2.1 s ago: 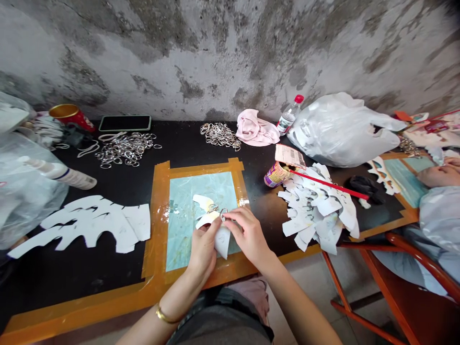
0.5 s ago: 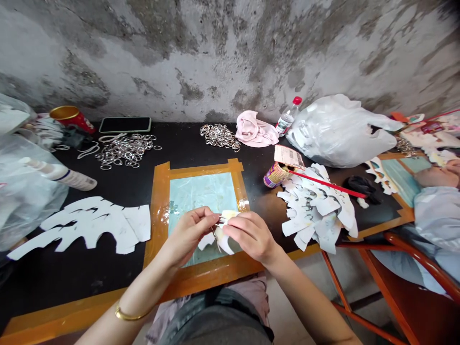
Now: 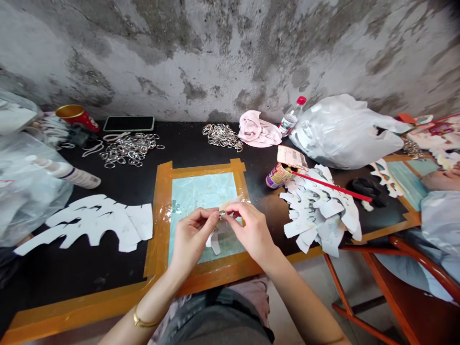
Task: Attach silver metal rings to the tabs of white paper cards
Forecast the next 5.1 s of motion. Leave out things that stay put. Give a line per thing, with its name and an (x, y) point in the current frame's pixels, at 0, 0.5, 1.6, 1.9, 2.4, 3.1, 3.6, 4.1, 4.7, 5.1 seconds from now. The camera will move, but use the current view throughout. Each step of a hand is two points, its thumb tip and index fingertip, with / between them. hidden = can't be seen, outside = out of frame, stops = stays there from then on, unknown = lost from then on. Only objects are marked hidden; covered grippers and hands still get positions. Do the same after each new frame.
white notched card with silver rings: (218, 230) (215, 234) (215, 230) (215, 231) (219, 231) (223, 224) (224, 225) (231, 229) (234, 206) (234, 212)
left hand: (220, 215)/(219, 219) (221, 212)/(218, 219) (222, 205)/(213, 219) (222, 204)/(213, 218) (219, 205)/(223, 206) (224, 212)/(225, 213) (228, 217)/(224, 212) (229, 215)/(229, 216) (230, 214)/(230, 211) (231, 216)/(233, 212)
right hand: (224, 215)/(225, 217) (223, 221)/(222, 222) (225, 219)/(223, 222) (218, 220)/(225, 224) (227, 215)/(226, 214) (229, 215)/(227, 214) (230, 213)/(228, 215) (238, 215)/(234, 217) (230, 217)/(230, 215) (234, 214)/(233, 218)

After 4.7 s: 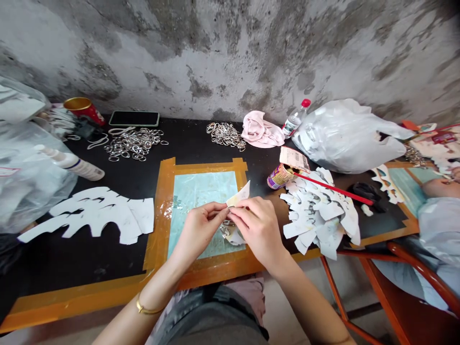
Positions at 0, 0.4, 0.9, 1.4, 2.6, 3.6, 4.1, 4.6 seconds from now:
white notched card with silver rings: (236, 203) (235, 209) (235, 228) (233, 235) (233, 231) (231, 194) (238, 196) (230, 196)
left hand: (231, 211)/(232, 208) (232, 213)/(234, 209) (236, 216)/(236, 214) (234, 217)/(237, 218) (235, 219)/(235, 223) (222, 199)/(220, 200) (225, 202)/(226, 203) (231, 205)/(224, 198)
right hand: (232, 213)/(232, 212) (236, 211)/(235, 215) (238, 210)/(236, 213) (238, 214)/(236, 214) (241, 212)/(236, 210) (242, 209)/(239, 204) (234, 208)/(226, 208) (235, 204)/(231, 202)

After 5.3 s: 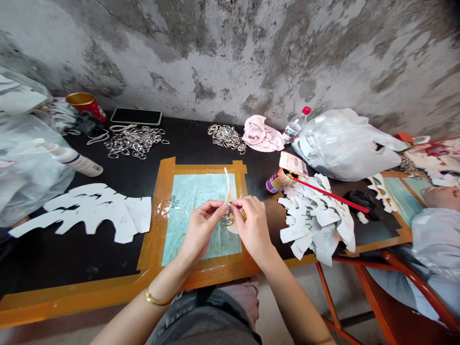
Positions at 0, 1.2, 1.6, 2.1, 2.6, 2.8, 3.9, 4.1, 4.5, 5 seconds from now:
white notched card with silver rings: (229, 206) (237, 222) (237, 226) (238, 230) (235, 189) stops
left hand: (226, 207)/(225, 206) (233, 210)/(237, 220) (233, 217)/(238, 223) (236, 224)/(237, 232) (228, 198)/(231, 197) (228, 199)/(230, 198) (228, 199)/(230, 197) (227, 198)/(229, 201) (228, 200)/(229, 206) (226, 202)/(230, 206)
right hand: (232, 207)/(233, 209) (239, 206)/(238, 208) (237, 211)/(237, 213) (235, 218)/(238, 223) (235, 202)/(232, 199) (235, 202)/(233, 207) (233, 201)/(231, 202) (235, 201)/(234, 203) (241, 204)/(240, 198) (230, 205)/(234, 204)

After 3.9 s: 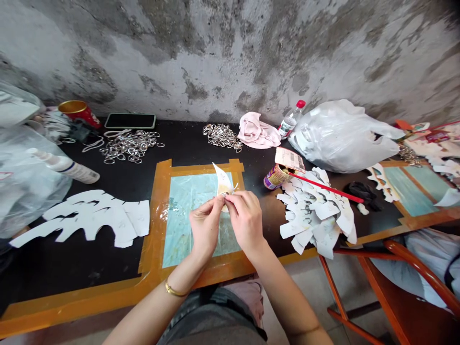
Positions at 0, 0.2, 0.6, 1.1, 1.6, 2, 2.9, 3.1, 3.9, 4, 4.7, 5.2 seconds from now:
white notched card with silver rings: (224, 186) (228, 188) (228, 190) (226, 187) (229, 190) (241, 195) (234, 199) (237, 203) (227, 216) (226, 202) (213, 195) (217, 193)
left hand: (223, 198)/(225, 195) (222, 197)/(225, 199) (223, 199)/(224, 204) (221, 201)/(225, 204) (223, 203)/(227, 205) (232, 216)/(238, 212) (229, 210)/(230, 211) (229, 216)/(231, 217) (227, 223)/(223, 228) (222, 209)/(216, 217) (213, 203)/(212, 212) (218, 203)/(214, 214)
right hand: (227, 199)/(226, 200) (230, 199)/(229, 201) (235, 202)/(234, 196) (225, 204)/(229, 202) (229, 202)/(229, 203) (238, 209)/(239, 210) (237, 209)/(238, 212) (236, 212)/(236, 214) (230, 221)/(233, 221) (241, 205)/(243, 205) (225, 208)/(227, 211) (231, 208)/(236, 215)

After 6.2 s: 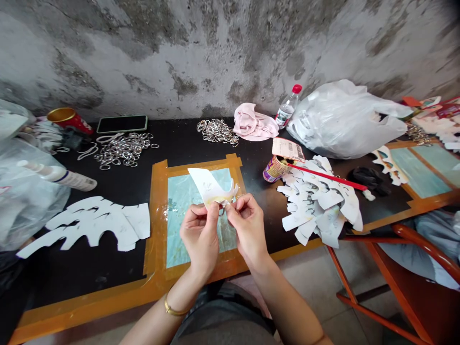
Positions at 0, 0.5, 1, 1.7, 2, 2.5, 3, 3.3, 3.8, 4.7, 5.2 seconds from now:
white notched card with silver rings: (213, 190) (211, 189) (214, 198) (215, 215) (214, 216) (207, 212) (210, 213) (210, 215) (213, 217) (220, 218) (219, 215)
left hand: (214, 205)/(210, 215) (208, 202)/(205, 209) (209, 208)/(202, 220) (202, 222)/(219, 216) (220, 236)/(221, 226) (218, 230)/(217, 229) (222, 236)/(217, 235) (221, 236)/(220, 234) (220, 235)/(225, 235) (223, 222)/(226, 232) (216, 225)/(222, 235)
right hand: (225, 206)/(239, 212) (218, 208)/(233, 187) (219, 219)/(223, 207) (220, 235)/(232, 227) (225, 249)/(221, 211) (215, 227)/(219, 227) (217, 226)/(223, 228) (217, 229)/(225, 226) (211, 249)/(224, 226) (223, 227)/(229, 231) (218, 229)/(213, 233)

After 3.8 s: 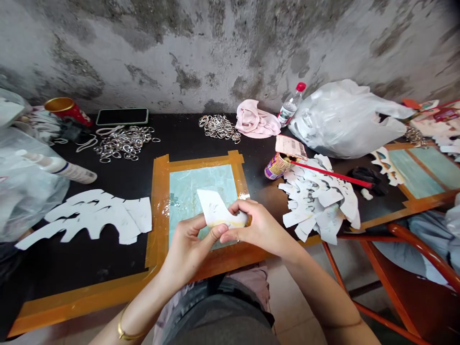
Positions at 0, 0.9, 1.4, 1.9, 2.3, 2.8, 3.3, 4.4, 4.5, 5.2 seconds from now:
white notched card with silver rings: (218, 211) (225, 212) (224, 209) (226, 212) (230, 194) (244, 201) (250, 207) (242, 212) (242, 209) (237, 202)
left hand: (226, 228)/(229, 229) (228, 216)/(230, 226) (221, 218)/(226, 228) (220, 212)/(223, 216) (223, 212)/(222, 212) (218, 206)/(219, 201) (227, 210)/(228, 206) (227, 210)/(205, 203) (226, 209)/(205, 201) (224, 204)/(208, 197)
right hand: (217, 241)/(228, 220) (228, 221)/(233, 225) (223, 222)/(218, 226) (237, 198)/(228, 220) (236, 200)/(235, 199) (242, 200)/(240, 193) (238, 206)/(236, 202) (235, 210)/(232, 208) (236, 207)/(233, 206) (230, 198)/(224, 199)

